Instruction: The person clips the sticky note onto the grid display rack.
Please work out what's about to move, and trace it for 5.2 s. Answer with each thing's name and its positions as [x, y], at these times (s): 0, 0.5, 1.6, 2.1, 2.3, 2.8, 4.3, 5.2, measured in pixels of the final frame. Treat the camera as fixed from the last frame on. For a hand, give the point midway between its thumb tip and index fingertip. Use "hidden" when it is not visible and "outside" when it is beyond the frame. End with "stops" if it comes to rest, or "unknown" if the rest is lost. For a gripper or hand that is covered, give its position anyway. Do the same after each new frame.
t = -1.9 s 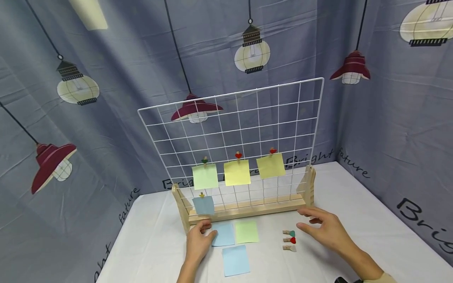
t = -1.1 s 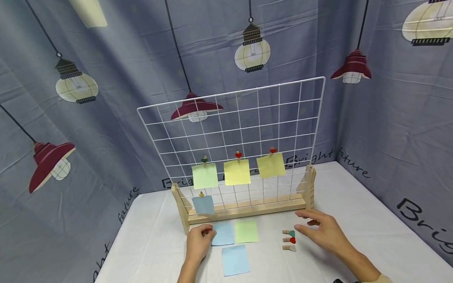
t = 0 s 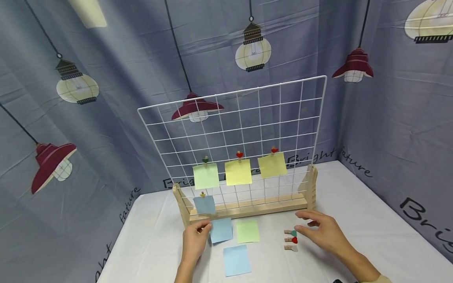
blue sticky note: [222, 230] [222, 226] [226, 223] [227, 224] [227, 223] [227, 224] [226, 223] [230, 217]
wooden clip with teal heart: [291, 233] [291, 233] [291, 233] [290, 233] [290, 233] [289, 232] [286, 212] [262, 205]
left hand: [217, 224] [217, 220] [221, 215] [222, 216] [222, 216] [223, 217] [222, 216] [225, 210]
right hand: [301, 221] [300, 222] [299, 226] [299, 230] [298, 232] [298, 233] [293, 211] [270, 201]

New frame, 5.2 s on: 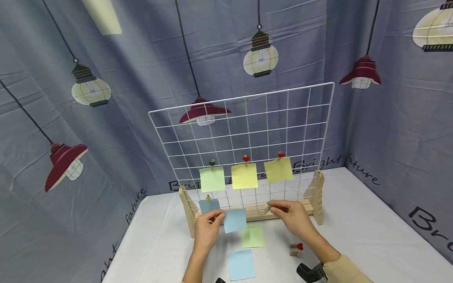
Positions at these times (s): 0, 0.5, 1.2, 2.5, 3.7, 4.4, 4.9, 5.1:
blue sticky note: [235, 220] [236, 214] [236, 209] stops
wooden clip with teal heart: [268, 209] [251, 202] [241, 195] [237, 194] stops
left hand: [230, 213] [231, 207] [231, 203] [232, 202] [236, 214] [237, 220] [235, 226] [236, 229]
right hand: [275, 206] [259, 200] [247, 195] [243, 195] [269, 211] [297, 219] [309, 222] [308, 222]

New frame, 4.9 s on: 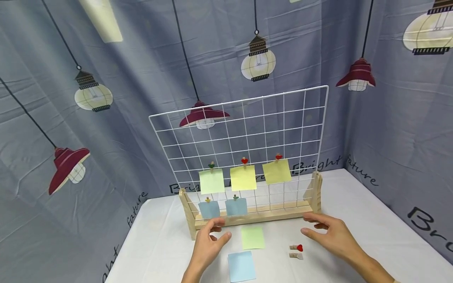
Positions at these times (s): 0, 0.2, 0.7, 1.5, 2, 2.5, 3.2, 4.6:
blue sticky note: [241, 267] [241, 267] [241, 267] [241, 267] [242, 266] [242, 266] [239, 261] [240, 235]
left hand: [234, 227] [236, 231] [238, 247] [238, 258] [238, 261] [238, 261] [235, 252] [236, 225]
right hand: [308, 223] [307, 222] [307, 224] [306, 225] [306, 225] [306, 226] [307, 229] [304, 238]

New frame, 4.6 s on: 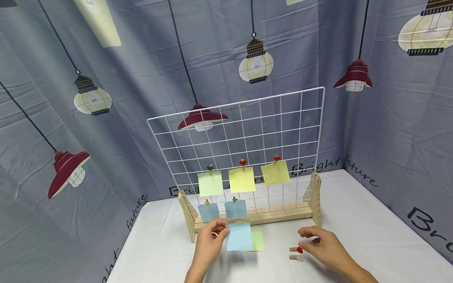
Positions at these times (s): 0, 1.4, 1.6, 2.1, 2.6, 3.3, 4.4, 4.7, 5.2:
blue sticky note: [239, 237] [241, 233] [241, 234] [241, 234] [243, 233] [245, 233] [260, 218] [263, 214] [261, 210]
wooden clip with red heart: [296, 249] [295, 249] [295, 250] [296, 243] [295, 232] [294, 223] [274, 204] [269, 198] [267, 195]
left hand: [235, 227] [236, 225] [236, 225] [237, 226] [239, 225] [241, 223] [256, 210] [258, 207] [257, 204]
right hand: [303, 239] [304, 251] [303, 251] [305, 244] [304, 233] [300, 218] [282, 201] [277, 196] [274, 194]

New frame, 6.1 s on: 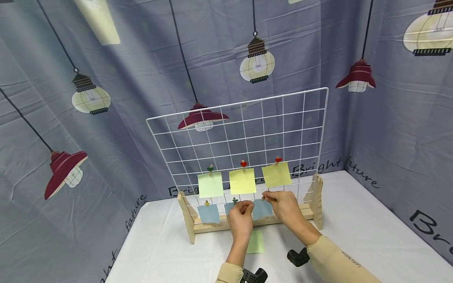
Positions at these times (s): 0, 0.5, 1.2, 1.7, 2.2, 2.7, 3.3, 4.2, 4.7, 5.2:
left hand: [259, 204] [257, 206] [255, 213] [252, 220] [241, 224] [241, 228] [248, 232] [252, 241] [251, 237] [249, 233]
right hand: [269, 196] [272, 196] [282, 206] [289, 215] [299, 221] [305, 224] [303, 227] [305, 229] stops

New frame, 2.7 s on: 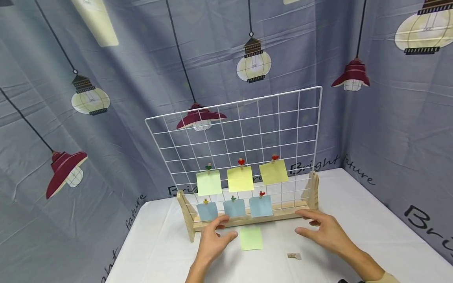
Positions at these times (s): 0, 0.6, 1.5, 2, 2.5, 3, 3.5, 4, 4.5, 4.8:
light green sticky note: [251, 239] [251, 239] [251, 239] [251, 239] [248, 234] [244, 228] stops
left hand: [239, 225] [247, 230] [251, 238] [250, 234] [247, 230] [241, 225] stops
right hand: [301, 221] [300, 223] [302, 225] [302, 226] [301, 227] [300, 230] [299, 248] [300, 256] stops

